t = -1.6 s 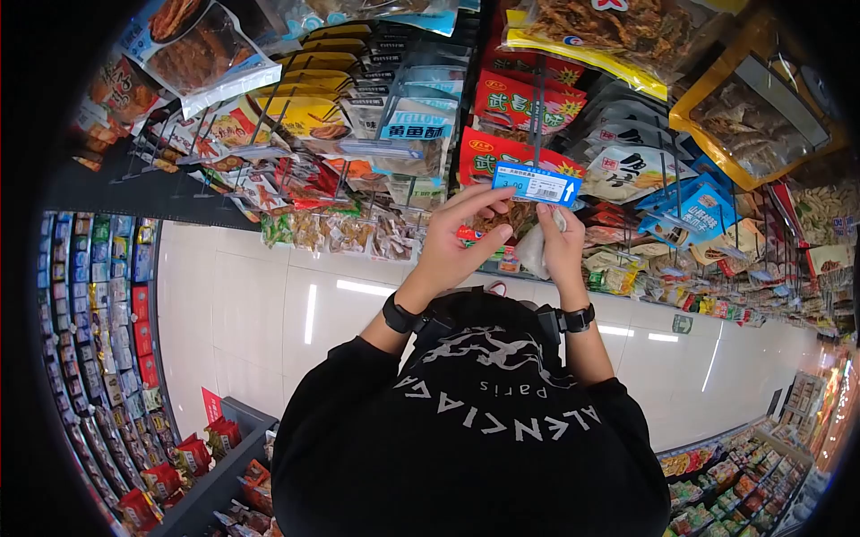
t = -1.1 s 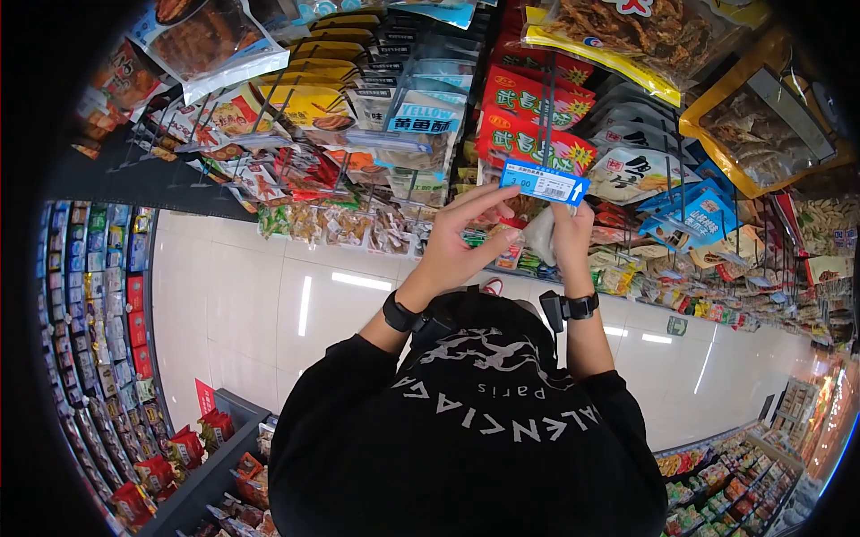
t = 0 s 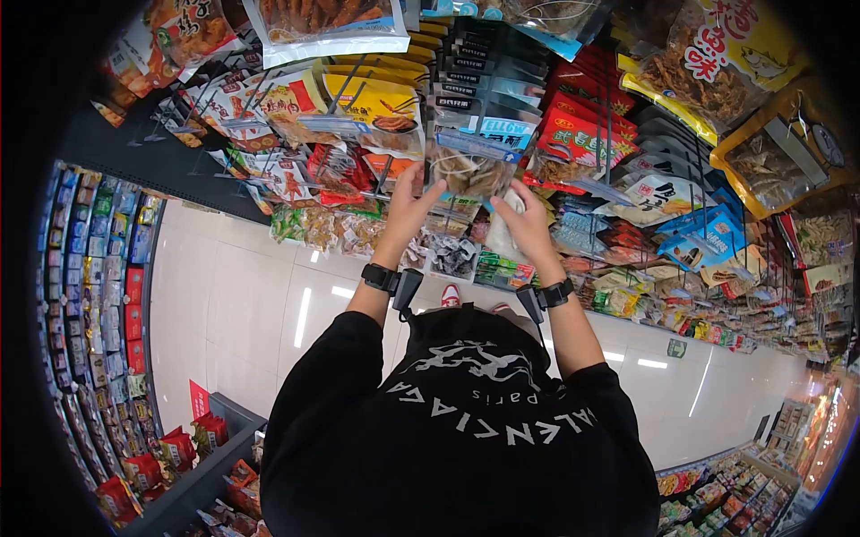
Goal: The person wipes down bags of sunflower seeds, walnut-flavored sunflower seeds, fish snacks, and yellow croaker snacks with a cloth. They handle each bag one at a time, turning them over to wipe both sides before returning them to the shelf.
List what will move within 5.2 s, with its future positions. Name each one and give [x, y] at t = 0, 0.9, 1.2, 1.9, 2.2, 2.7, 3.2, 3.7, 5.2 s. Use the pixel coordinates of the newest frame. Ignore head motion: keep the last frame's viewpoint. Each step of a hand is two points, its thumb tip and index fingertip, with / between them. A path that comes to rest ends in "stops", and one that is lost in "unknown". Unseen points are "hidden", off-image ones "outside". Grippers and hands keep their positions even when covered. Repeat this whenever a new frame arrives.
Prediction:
clear and blue yellow croaker snack bag: [473, 158] [453, 371] [468, 407] [357, 420] [337, 410] [327, 375] [301, 355] [288, 368] [326, 433]
white cloth: [505, 231] [532, 368] [462, 394] [393, 379] [348, 391] [362, 386] [374, 382] [398, 382] [391, 398]
left hand: [442, 188]/[430, 166] [436, 379]/[436, 346] [445, 407]/[449, 376] [374, 414]/[376, 388] [358, 405]/[357, 375] [324, 369]/[338, 345] [299, 358]/[322, 331] [299, 366]/[323, 340] [322, 397]/[347, 379]
right hand: [496, 198]/[504, 183] [538, 369]/[558, 346] [454, 404]/[453, 387] [400, 398]/[378, 380] [364, 407]/[336, 390] [371, 402]/[347, 385] [382, 398]/[363, 380] [403, 392]/[399, 380] [392, 407]/[383, 393]

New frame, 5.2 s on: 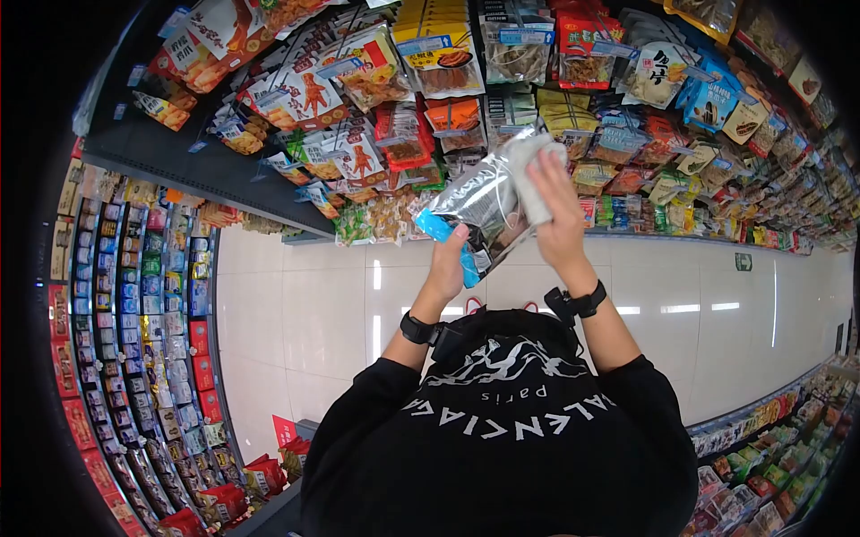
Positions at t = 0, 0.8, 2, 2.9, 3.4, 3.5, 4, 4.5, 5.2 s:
clear and blue yellow croaker snack bag: [484, 211] [475, 198] [505, 209] [595, 192] [567, 191] [556, 180] [521, 137] [531, 116] [534, 77]
white cloth: [535, 177] [525, 193] [586, 187] [621, 239] [607, 243] [604, 244] [597, 190] [551, 156] [556, 104]
left hand: [462, 224]/[481, 213] [425, 220]/[452, 197] [479, 262]/[484, 244] [607, 285]/[603, 233] [575, 234]/[548, 196] [566, 216]/[537, 181] [505, 168]/[480, 140] [513, 142]/[495, 112] [518, 58]/[514, 49]
right hand: [536, 197]/[528, 166] [523, 215]/[507, 190] [578, 188]/[585, 165] [606, 245]/[601, 214] [608, 227]/[587, 212] [611, 218]/[591, 203] [601, 183]/[594, 171] [539, 139]/[544, 136] [543, 91]/[547, 91]

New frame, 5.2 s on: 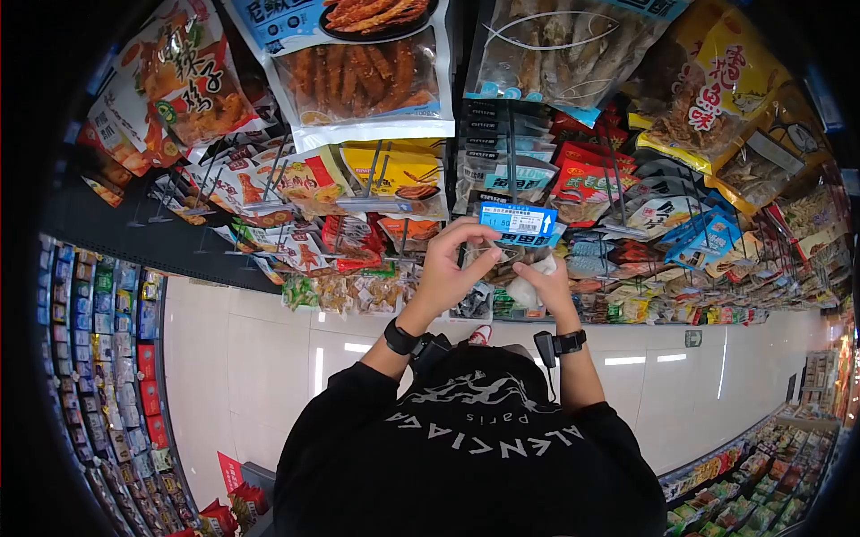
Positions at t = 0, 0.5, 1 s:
white cloth: [528, 285] [521, 276] [517, 267]
right hand: [517, 266]/[522, 261] [508, 258]/[512, 250] [509, 246]/[510, 235]

